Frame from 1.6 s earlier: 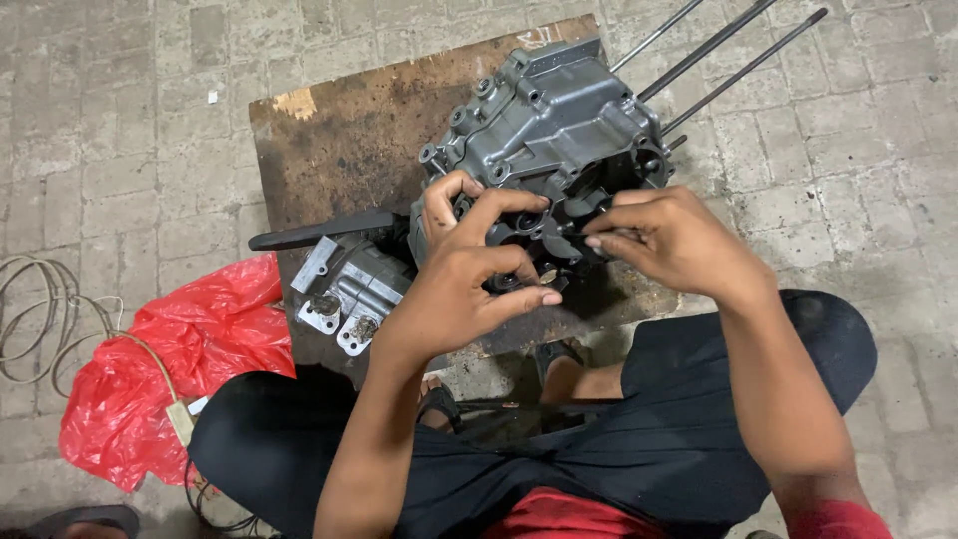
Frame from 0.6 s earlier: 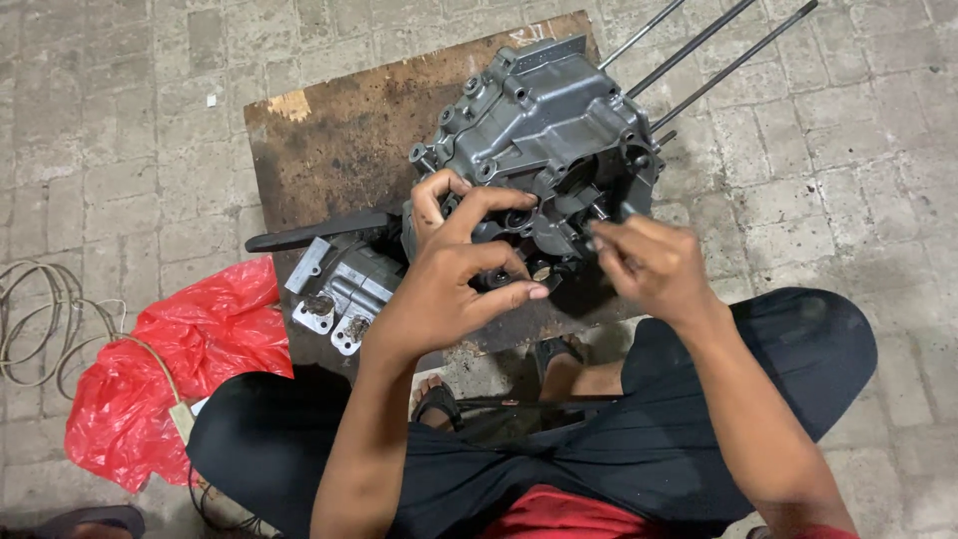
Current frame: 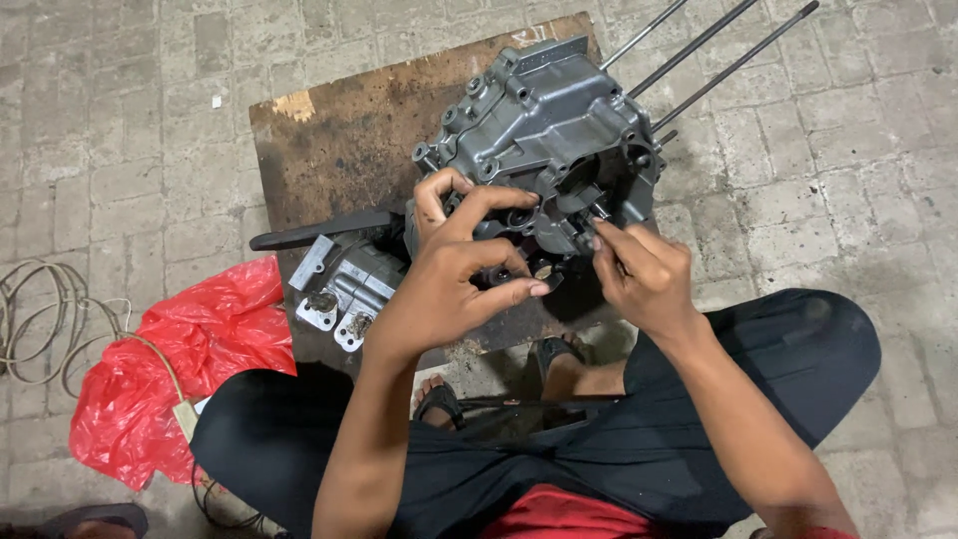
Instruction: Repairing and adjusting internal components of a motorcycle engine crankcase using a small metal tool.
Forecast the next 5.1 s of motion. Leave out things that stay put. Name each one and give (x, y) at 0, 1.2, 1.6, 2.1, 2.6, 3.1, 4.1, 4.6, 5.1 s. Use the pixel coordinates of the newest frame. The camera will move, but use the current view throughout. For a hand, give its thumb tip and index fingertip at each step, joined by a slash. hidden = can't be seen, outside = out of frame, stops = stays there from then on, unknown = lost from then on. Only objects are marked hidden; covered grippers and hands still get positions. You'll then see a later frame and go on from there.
small flat metal blade tool: (597, 237) (614, 235) (609, 238) (609, 237) (603, 240) (606, 238) (597, 244) (617, 239) (579, 290)
left hand: (546, 294)/(516, 288) (542, 280)/(506, 282) (542, 280)/(501, 283) (543, 281)/(503, 281) (542, 277)/(503, 280) (542, 277)/(498, 281) (544, 279)/(500, 283) (542, 287)/(517, 279) (546, 290)/(529, 263)
right hand: (604, 237)/(596, 221) (602, 237)/(601, 216) (597, 241)/(593, 224) (600, 236)/(597, 218) (593, 242)/(589, 226) (598, 239)/(590, 224) (598, 253)/(590, 227) (608, 242)/(603, 227) (570, 299)/(560, 286)

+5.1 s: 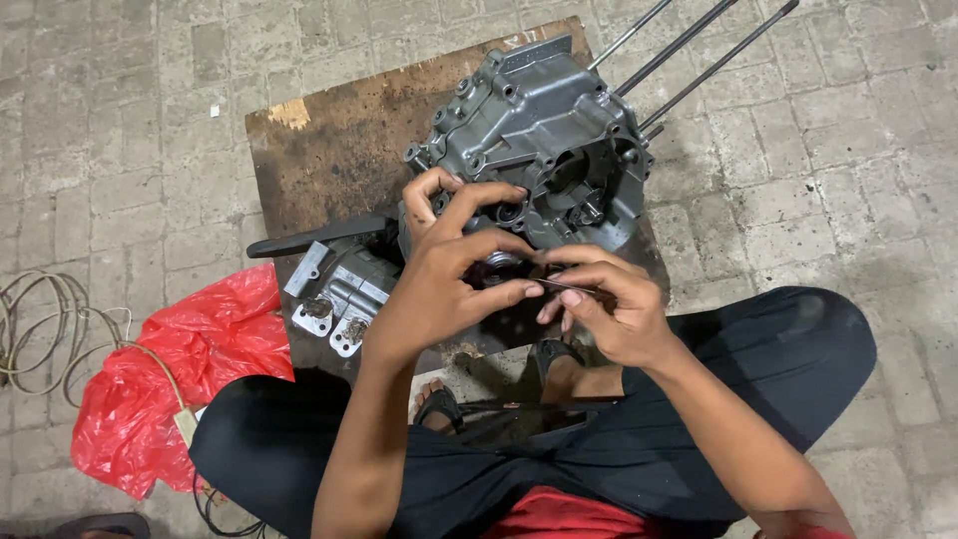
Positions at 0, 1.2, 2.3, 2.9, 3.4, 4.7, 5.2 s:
grey engine crankcase with long studs: (530, 150) (532, 149) (528, 151) (530, 166) (535, 160) (517, 165) (528, 165)
small flat metal blade tool: (572, 289) (541, 325) (656, 258) (652, 252) (612, 239) (627, 257) (624, 256)
left hand: (538, 289)/(521, 263) (550, 291)/(505, 267) (539, 263)/(532, 230) (500, 245)/(504, 159) (510, 245)/(524, 165) (502, 252)/(521, 173) (514, 230)/(553, 171)
right hand: (564, 298)/(553, 285) (546, 330)/(538, 321) (656, 271)/(658, 252) (644, 244)/(644, 241) (609, 238)/(607, 237) (622, 254)/(623, 251) (627, 266)/(630, 254)

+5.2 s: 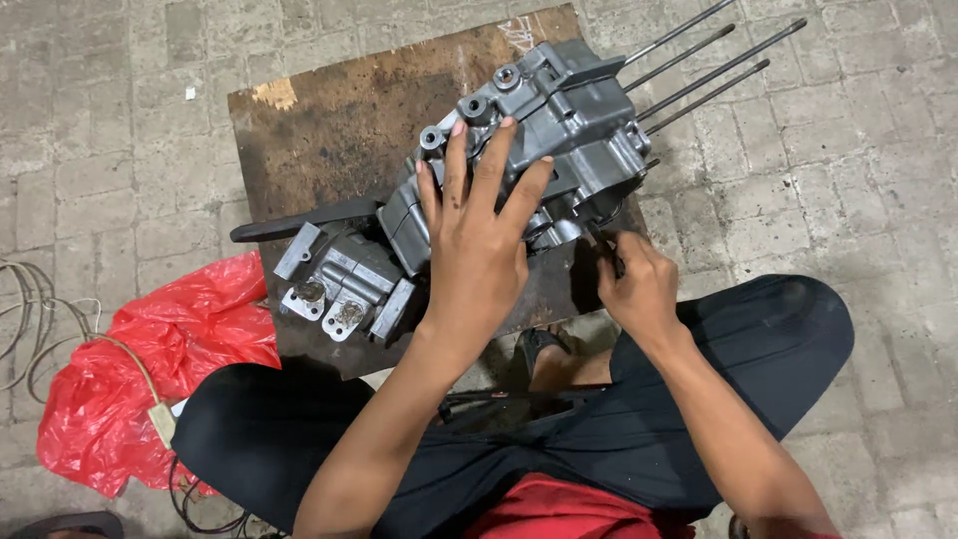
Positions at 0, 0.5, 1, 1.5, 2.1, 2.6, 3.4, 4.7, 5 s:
grey engine crankcase with long studs: (519, 157) (519, 154) (515, 155) (518, 154) (516, 154) (512, 153) (518, 155) (538, 142) (545, 135)
small flat metal blade tool: (608, 252) (608, 255) (603, 252) (600, 251) (596, 251) (590, 254) (576, 252) (580, 247) (587, 273)
left hand: (503, 224)/(545, 164) (507, 226)/(552, 160) (507, 229)/(555, 161) (507, 228)/(556, 159) (507, 230)/(555, 158) (498, 225)/(549, 156) (491, 237)/(545, 156) (516, 216)/(558, 124) (533, 211)/(569, 121)
right hand: (611, 261)/(614, 249) (606, 262)/(611, 258) (603, 259)/(602, 261) (605, 257)/(608, 263) (601, 259)/(598, 255) (592, 261)/(584, 254) (580, 264)/(569, 254) (581, 255)/(579, 252) (585, 282)/(577, 280)

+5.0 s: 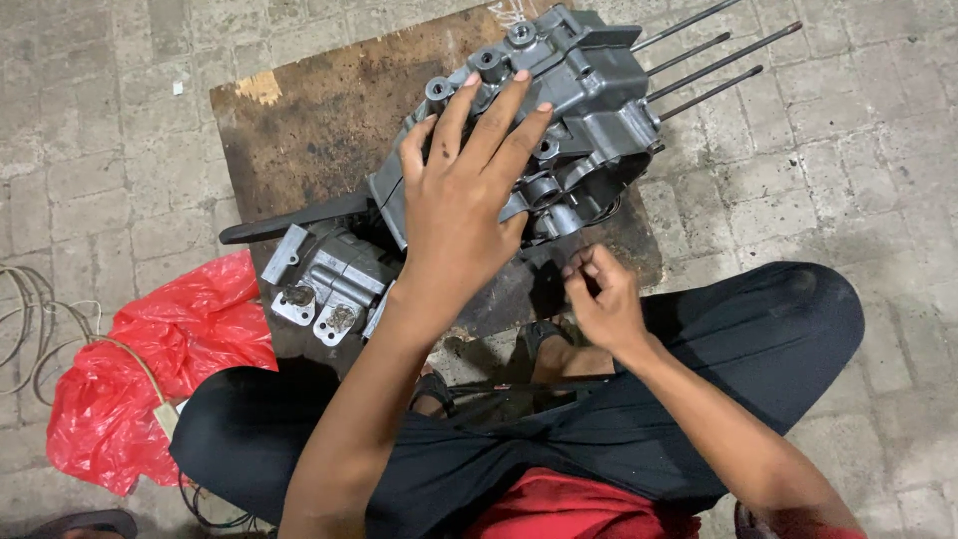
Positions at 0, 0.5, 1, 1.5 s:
grey engine crankcase with long studs: (521, 126) (522, 120) (535, 108) (540, 103)
small flat metal blade tool: (576, 266) (544, 263) (534, 257) (535, 254)
left hand: (513, 205)/(544, 110) (525, 180)/(560, 86) (531, 154)/(570, 60) (531, 132)/(574, 44)
right hand: (575, 276)/(567, 275) (546, 272)/(555, 271) (539, 262)/(532, 260) (538, 261)/(538, 250)

